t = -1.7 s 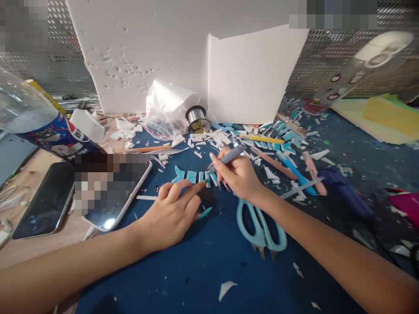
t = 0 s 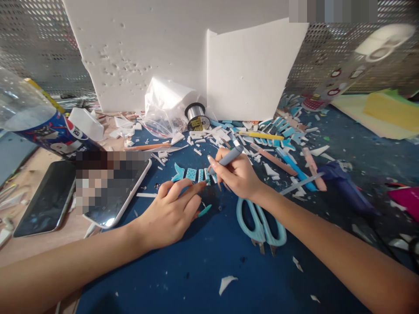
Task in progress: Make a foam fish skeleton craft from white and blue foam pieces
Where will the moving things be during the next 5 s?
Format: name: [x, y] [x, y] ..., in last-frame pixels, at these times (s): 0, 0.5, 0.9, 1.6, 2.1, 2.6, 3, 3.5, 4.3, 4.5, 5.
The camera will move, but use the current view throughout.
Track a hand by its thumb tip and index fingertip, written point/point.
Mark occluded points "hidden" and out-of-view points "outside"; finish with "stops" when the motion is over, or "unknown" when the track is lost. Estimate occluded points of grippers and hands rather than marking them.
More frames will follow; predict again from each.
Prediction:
gray pen: [227, 159] [227, 160] [226, 160] [226, 162] [225, 164] [225, 165] [225, 167] [245, 156] [229, 153] stops
right hand: [209, 163]/[223, 175] [209, 164]/[224, 176] [208, 164]/[223, 178] [210, 166]/[224, 181] [208, 168]/[222, 183] [209, 169]/[224, 183] [209, 171]/[226, 186] [223, 154]/[232, 170] [210, 157]/[224, 168] [211, 158]/[225, 169] [212, 160]/[226, 171]

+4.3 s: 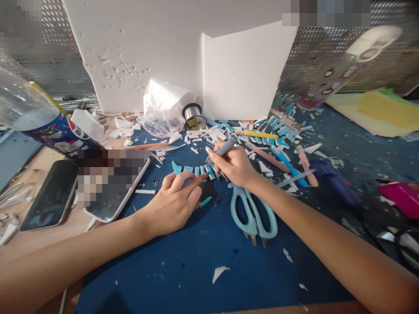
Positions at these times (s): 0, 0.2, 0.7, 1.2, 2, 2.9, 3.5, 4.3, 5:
gray pen: [223, 150] [222, 150] [221, 152] [224, 154] [225, 153] [226, 157] [224, 159] stops
right hand: [205, 154]/[219, 164] [206, 155]/[219, 165] [206, 157]/[220, 167] [208, 158]/[221, 169] [211, 157]/[224, 168] [211, 160]/[225, 172] [208, 165]/[224, 177] [211, 166]/[226, 178] [212, 167]/[227, 177]

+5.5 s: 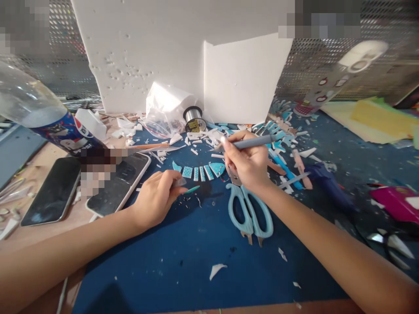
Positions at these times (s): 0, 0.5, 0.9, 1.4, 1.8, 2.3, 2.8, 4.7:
gray pen: [246, 143] [218, 173] [213, 186] [215, 204] [215, 192] [220, 157] [251, 150] [222, 196]
left hand: [185, 186]/[180, 184] [188, 190]/[184, 186] [180, 201]/[182, 198] [179, 207]/[182, 205] [188, 209]/[186, 201] [180, 177]/[176, 166] [174, 175]/[181, 162] unknown
right hand: [223, 143]/[226, 150] [207, 169]/[207, 181] [198, 189]/[195, 198] [192, 200]/[192, 212] [202, 186]/[197, 198] [217, 142]/[215, 157] [235, 151]/[233, 152] [218, 193]/[218, 186]

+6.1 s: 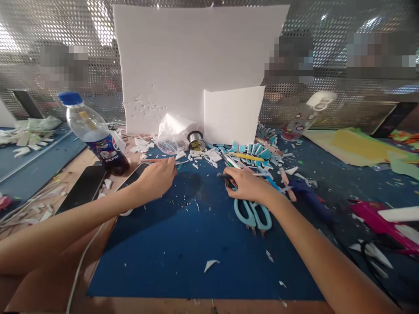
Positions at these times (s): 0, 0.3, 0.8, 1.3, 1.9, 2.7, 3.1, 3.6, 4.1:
gray pen: [226, 177] [226, 179] [216, 176] [209, 178] stops
spool of fishing line: [196, 141] [196, 141] [196, 141] [196, 141] [197, 146] [195, 134] [209, 164] [205, 164] [203, 160]
left hand: [177, 173]/[176, 173] [202, 250]/[211, 213] [165, 156]/[166, 156] [196, 138]/[195, 132] [197, 134]/[195, 132] [177, 130]/[183, 123] [181, 150]/[190, 149] [174, 126]/[183, 121] [179, 124]/[190, 122]
right hand: [230, 187]/[230, 185] [226, 184]/[227, 184] [220, 178]/[211, 172] [214, 181]/[210, 176] [206, 158]/[209, 150] [194, 146]/[192, 127] [199, 166]/[213, 157] [197, 174]/[210, 157] [194, 169]/[195, 140]

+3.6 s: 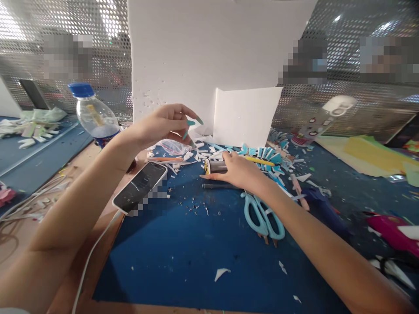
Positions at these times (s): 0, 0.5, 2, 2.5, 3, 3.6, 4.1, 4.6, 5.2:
spool of fishing line: [215, 166] [215, 163] [219, 174] [300, 130] [247, 137] [223, 161] [223, 149] [206, 163] [237, 139]
left hand: [188, 125]/[198, 120] [195, 124]/[206, 121] [149, 57]/[149, 48] [171, 108]/[168, 106] [193, 144]/[214, 140] [176, 117]/[185, 110] [194, 144]/[209, 141] [208, 130]/[214, 123] [192, 142]/[201, 141]
right hand: [207, 176]/[220, 159] [207, 172]/[207, 141] [225, 182]/[213, 167] [259, 133]/[246, 150] [255, 130]/[245, 135] [229, 138]/[210, 148] [231, 139]/[231, 148] [208, 159]/[211, 158] [248, 131]/[227, 138]

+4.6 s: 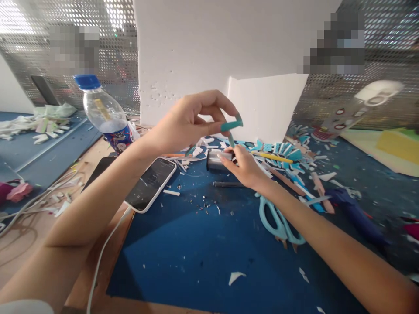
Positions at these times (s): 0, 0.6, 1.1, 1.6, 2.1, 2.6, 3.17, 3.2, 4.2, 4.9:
spool of fishing line: [218, 160] [254, 134] [219, 163] [226, 162] stops
left hand: [226, 125]/[232, 116] [204, 138]/[214, 137] [208, 142]/[220, 134] [218, 131]/[224, 125] [210, 121]/[213, 117] [201, 135]/[209, 128] [222, 143]/[232, 134] [222, 143]/[232, 134] [228, 146]/[229, 148] [216, 150]/[224, 141]
right hand: [221, 156]/[223, 156] [268, 125]/[243, 133] [221, 153]/[227, 163] [216, 165]/[205, 160] [217, 163]/[208, 169] [241, 143]/[232, 145] [215, 163]/[214, 160] [215, 163]/[214, 163] [231, 145]/[227, 159] [244, 137]/[234, 138]

